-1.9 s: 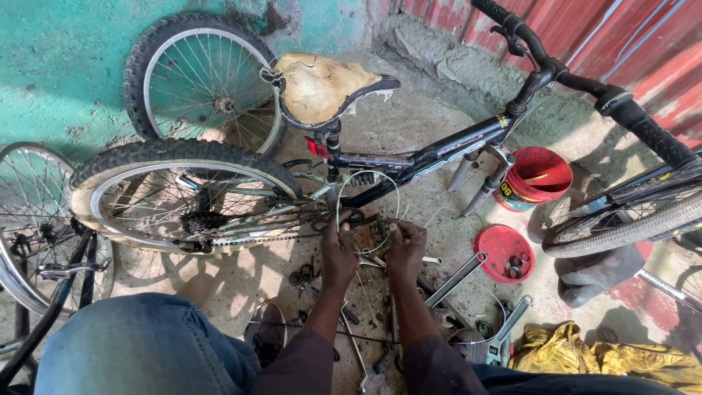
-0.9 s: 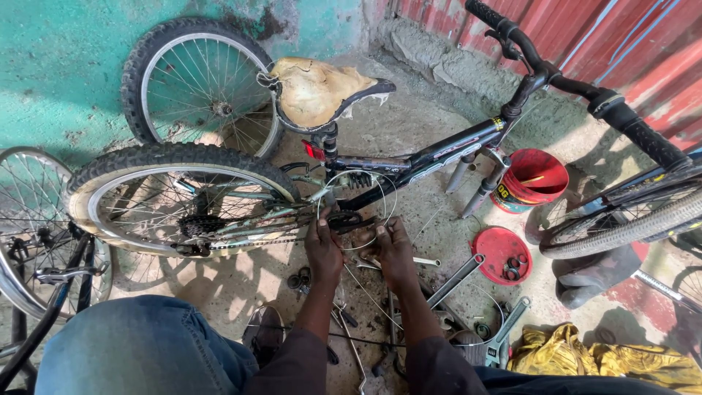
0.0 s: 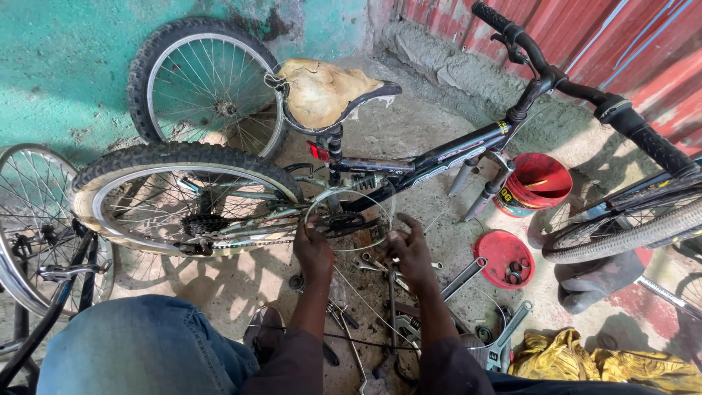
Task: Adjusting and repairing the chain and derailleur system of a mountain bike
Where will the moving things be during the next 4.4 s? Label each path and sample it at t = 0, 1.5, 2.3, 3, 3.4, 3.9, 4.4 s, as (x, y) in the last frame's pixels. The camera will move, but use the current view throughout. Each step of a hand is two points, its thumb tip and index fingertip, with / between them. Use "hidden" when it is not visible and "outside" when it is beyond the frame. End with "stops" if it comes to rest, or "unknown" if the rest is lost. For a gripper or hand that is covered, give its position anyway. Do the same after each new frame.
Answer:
thin silver wire cable: (367, 247) (373, 192) (392, 235) (411, 216) (375, 224) (362, 226) (368, 225)
left hand: (306, 227)/(316, 215) (300, 223)/(307, 212) (352, 220)/(357, 218) (242, 212)/(255, 218) (358, 218)/(364, 231) (350, 217)/(361, 230) (327, 214)/(338, 219)
right hand: (392, 234)/(400, 217) (402, 236)/(405, 221) (435, 209)/(430, 205) (599, 224)/(597, 222) (382, 234)/(381, 215) (365, 239)/(368, 234) (382, 241)/(384, 235)

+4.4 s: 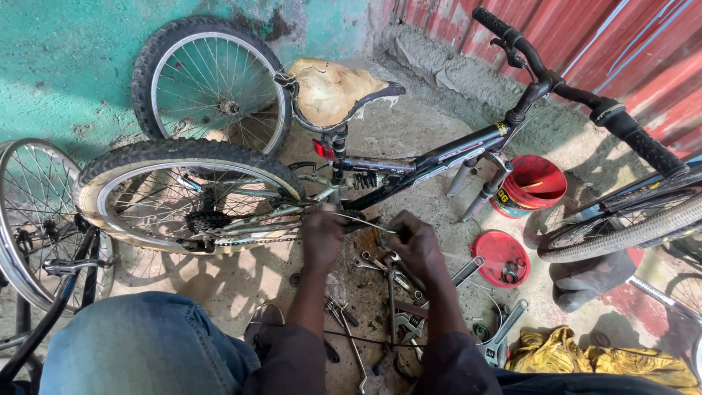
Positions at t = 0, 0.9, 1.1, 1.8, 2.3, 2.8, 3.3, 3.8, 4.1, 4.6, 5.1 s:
thin silver wire cable: (371, 224) (404, 247) (397, 248) (350, 252) (348, 280) (361, 287) (376, 283) (383, 278) (381, 274) (328, 262) (322, 264)
left hand: (330, 212)/(341, 217) (283, 233)/(279, 225) (393, 247)/(395, 245) (325, 265)/(329, 263) (282, 239)/(286, 236) (297, 244)/(303, 246) (302, 279)/(307, 271) (330, 268)/(334, 263) (336, 275)/(336, 269) (310, 273)/(311, 266) (309, 279)/(308, 273)
right hand: (384, 239)/(386, 234) (444, 245)/(449, 239) (400, 251)/(402, 246) (375, 231)/(372, 229) (312, 202)/(315, 197) (315, 199)/(317, 197) (315, 206)/(314, 201) (311, 205)/(311, 202) (312, 205)/(309, 199) (311, 207)/(320, 196) (313, 210)/(317, 200)

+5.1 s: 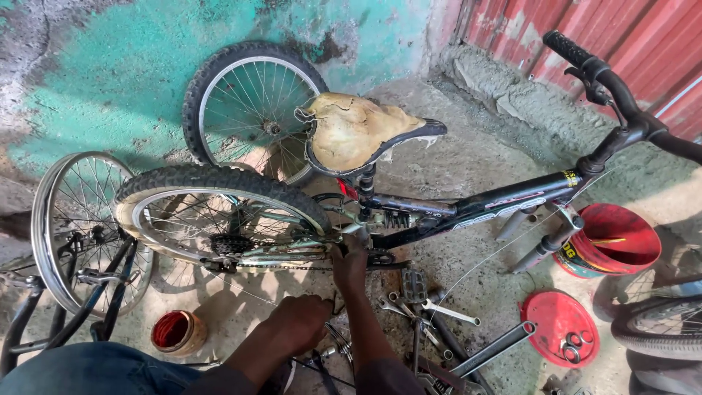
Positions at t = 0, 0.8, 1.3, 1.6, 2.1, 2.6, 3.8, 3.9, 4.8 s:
thin silver wire cable: (335, 311) (351, 307) (356, 308) (353, 307) (352, 308) (353, 308) (353, 308) (355, 309) (381, 356)
left hand: (317, 328)/(318, 319) (325, 338)/(326, 320) (331, 339)/(330, 323) (333, 341)/(331, 325) (332, 342)/(331, 328) (332, 342)/(329, 331) (335, 343)/(332, 327) (350, 321)/(349, 313) (408, 258)/(409, 255)
right hand: (333, 247)/(338, 236) (401, 214)/(396, 215) (399, 212)/(393, 213) (396, 217)/(392, 212) (400, 214)/(393, 211) (402, 214)/(396, 213) (399, 211)/(395, 211) (399, 211)/(395, 211) (419, 259)/(412, 275)

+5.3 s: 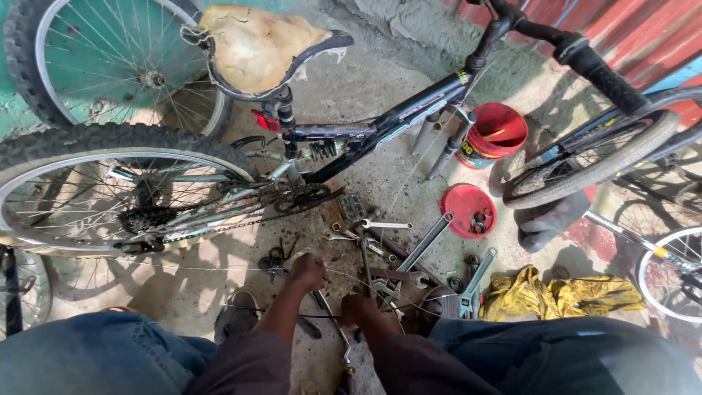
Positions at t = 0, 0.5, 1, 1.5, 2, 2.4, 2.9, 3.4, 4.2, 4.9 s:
thin silver wire cable: (340, 273) (321, 242) (294, 250) (401, 222) (436, 223) (434, 206) (455, 186) (434, 198) (422, 206) (500, 197)
long black cable housing: (335, 317) (308, 241) (223, 212) (257, 205) (337, 230) (338, 213) (319, 200) (334, 209) (333, 219) (354, 195)
left hand: (322, 265)/(325, 268) (271, 222)/(277, 235) (163, 143)/(167, 159) (218, 160)/(213, 173) (311, 190)/(308, 206) (305, 173)/(301, 189) (280, 163)/(275, 175) (305, 180)/(299, 187) (311, 185)/(300, 188) (269, 179)/(264, 191)
right hand: (357, 323)/(357, 320) (341, 242)/(339, 235) (380, 232)/(375, 250) (384, 197)/(386, 214) (435, 202)/(436, 211) (429, 199)/(429, 197) (450, 181)/(446, 183) (432, 192)/(430, 189) (430, 204)/(427, 204) (494, 188)/(492, 164)

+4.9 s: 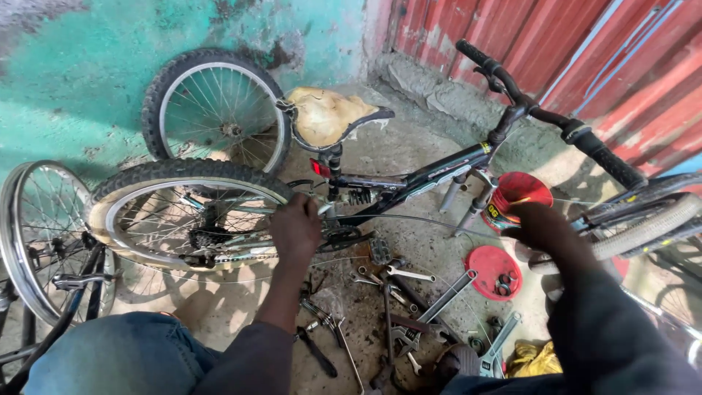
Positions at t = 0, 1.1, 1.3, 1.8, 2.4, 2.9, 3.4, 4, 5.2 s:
thin silver wire cable: (507, 238) (536, 241) (526, 191) (329, 215) (284, 225) (290, 261) (274, 264) (247, 267) (342, 249)
long black cable housing: (378, 216) (444, 259) (448, 250) (424, 237) (498, 246) (542, 239) (466, 191) (462, 192) (475, 199)
left hand: (313, 202)/(308, 211) (318, 216)/(310, 222) (283, 200)/(274, 207) (260, 254)/(259, 244) (68, 233)/(95, 247) (204, 191)/(212, 206) (338, 201)/(332, 208) (310, 203)/(307, 209) (402, 202)/(411, 200)
right hand: (508, 235)/(507, 213) (404, 263)/(408, 262) (401, 259)/(411, 258) (358, 237)/(369, 250) (436, 265)/(434, 264) (482, 262)/(482, 263) (380, 217)/(372, 227) (343, 210)/(329, 200) (458, 184)/(458, 184)

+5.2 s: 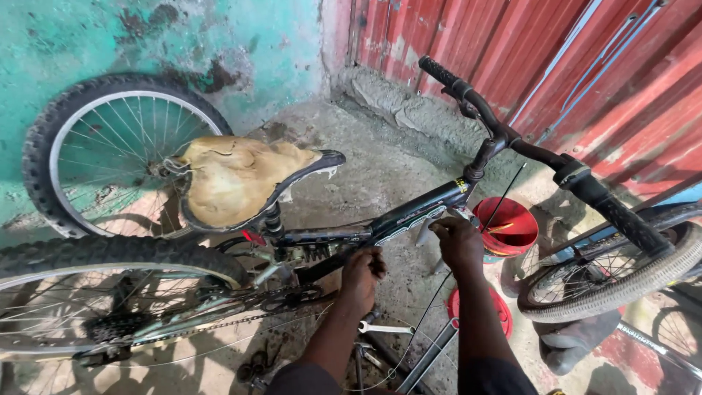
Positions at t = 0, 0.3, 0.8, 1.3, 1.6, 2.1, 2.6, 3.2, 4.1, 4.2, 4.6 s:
thin silver wire cable: (296, 320) (335, 303) (341, 292) (310, 305) (283, 317) (280, 316) (277, 321) (275, 316) (278, 320) (277, 321) (250, 336)
left hand: (369, 251)/(379, 249) (390, 236)/(395, 236) (396, 231)/(392, 238) (361, 248)/(358, 251) (326, 259)/(325, 258) (324, 259)/(324, 255) (313, 265)/(313, 263) (313, 265)/(320, 256) (324, 266)/(326, 258) (318, 267)/(321, 260) (297, 273)/(306, 275)
right hand: (434, 227)/(433, 226) (429, 218)/(431, 217) (413, 222)/(415, 222) (385, 233)/(382, 228) (334, 260)/(333, 254) (333, 259)/(333, 254) (342, 258)/(338, 251) (339, 260)/(336, 254) (331, 264)/(333, 259) (330, 264)/(330, 254) (310, 281)/(309, 273)

